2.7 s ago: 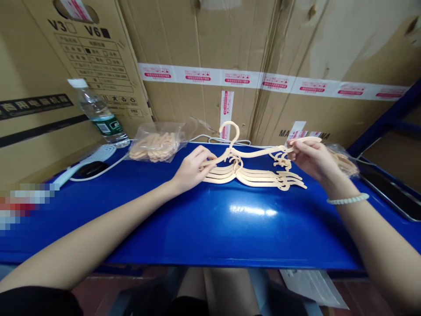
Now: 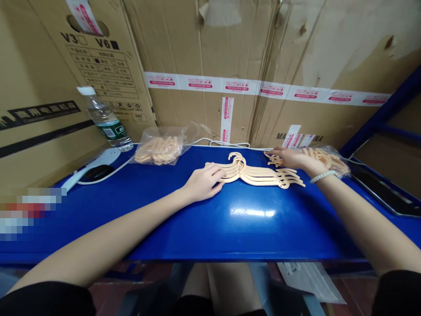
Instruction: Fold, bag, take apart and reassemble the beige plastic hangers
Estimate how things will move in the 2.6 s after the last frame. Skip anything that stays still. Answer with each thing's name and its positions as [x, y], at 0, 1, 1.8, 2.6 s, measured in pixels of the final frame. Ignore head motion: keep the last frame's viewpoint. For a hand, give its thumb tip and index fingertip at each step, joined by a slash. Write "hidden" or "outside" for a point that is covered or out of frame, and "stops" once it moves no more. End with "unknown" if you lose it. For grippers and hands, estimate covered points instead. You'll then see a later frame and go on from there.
left hand: [223, 181]/[224, 178] [219, 176]/[222, 166] [240, 209]/[238, 211] [236, 203]/[237, 207]
right hand: [281, 162]/[265, 153] [253, 179]/[253, 164] [272, 164]/[264, 161] [282, 158]/[270, 151]

